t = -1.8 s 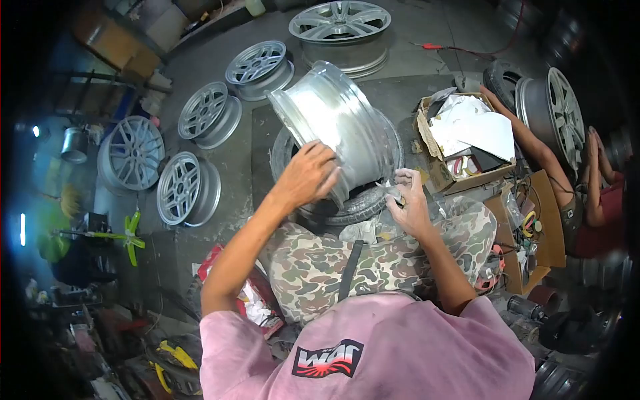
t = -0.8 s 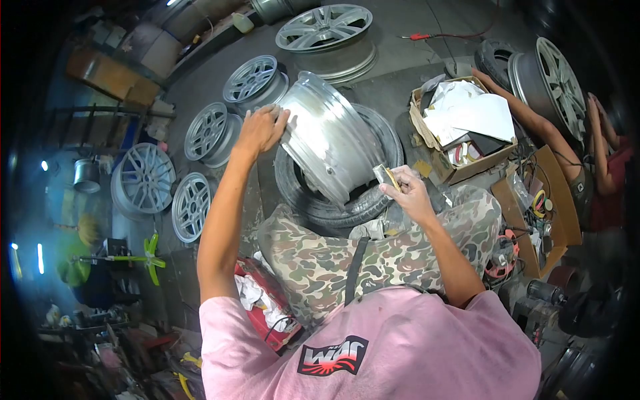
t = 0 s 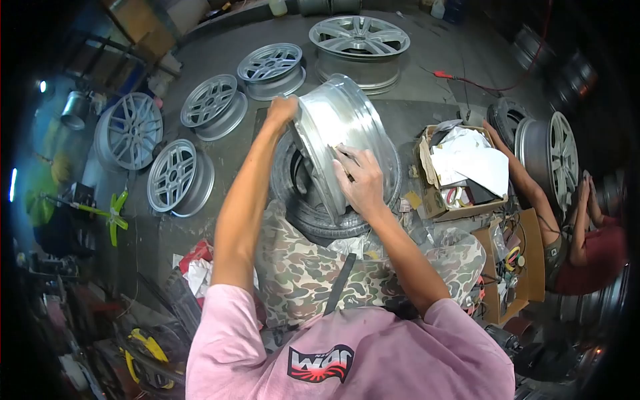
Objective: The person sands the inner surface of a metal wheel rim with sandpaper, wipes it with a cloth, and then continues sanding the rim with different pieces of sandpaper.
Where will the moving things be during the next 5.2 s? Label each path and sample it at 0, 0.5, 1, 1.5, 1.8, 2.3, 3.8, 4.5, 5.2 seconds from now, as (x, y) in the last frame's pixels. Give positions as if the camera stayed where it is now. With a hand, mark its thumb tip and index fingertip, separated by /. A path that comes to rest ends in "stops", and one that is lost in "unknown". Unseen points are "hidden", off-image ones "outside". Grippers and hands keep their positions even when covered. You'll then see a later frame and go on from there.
folded grey and yellow sandpaper: (342, 157) (337, 149) (333, 142) (340, 136) (361, 159) (394, 195) (382, 190) (385, 207) (361, 140)
left hand: (295, 95)/(283, 100) (296, 103)/(284, 105) (299, 104)/(283, 102) (301, 104)/(285, 101) (298, 102)/(285, 102) (338, 124)/(332, 104) (374, 184)/(369, 188) (378, 195)/(374, 202) (300, 102)/(286, 97)
right hand: (340, 169)/(339, 156) (323, 133)/(320, 121) (334, 148)/(331, 134) (344, 147)/(340, 132) (342, 141)/(336, 126) (408, 195)/(393, 194) (378, 208)/(392, 189) (390, 201)/(375, 193) (356, 142)/(363, 139)

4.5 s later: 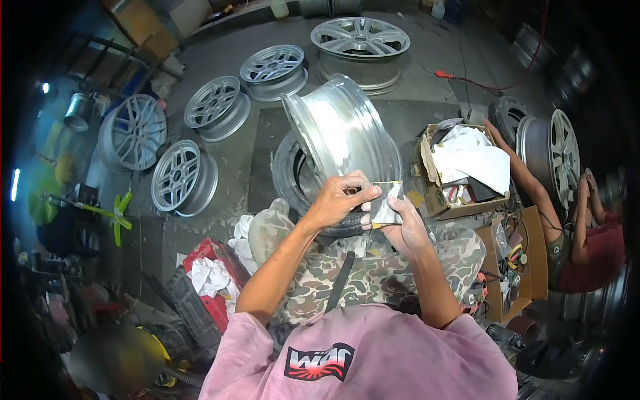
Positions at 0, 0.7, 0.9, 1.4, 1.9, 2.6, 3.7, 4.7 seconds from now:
folded grey and yellow sandpaper: (385, 203) (361, 138) (354, 135) (336, 100) (351, 136) (342, 136) (340, 135) (398, 223)
left hand: (377, 191)/(374, 198) (301, 101)/(287, 97) (304, 107)/(287, 105) (304, 108)/(292, 106) (303, 108)/(293, 106) (302, 111)/(291, 108) (300, 112)/(294, 109) (297, 104)/(284, 103)
right hand: (390, 197)/(375, 190) (356, 140)/(363, 137) (348, 133)/(352, 129) (335, 108)/(341, 105) (355, 141)/(347, 121) (355, 141)/(342, 121) (345, 141)/(341, 124) (391, 227)/(387, 208)

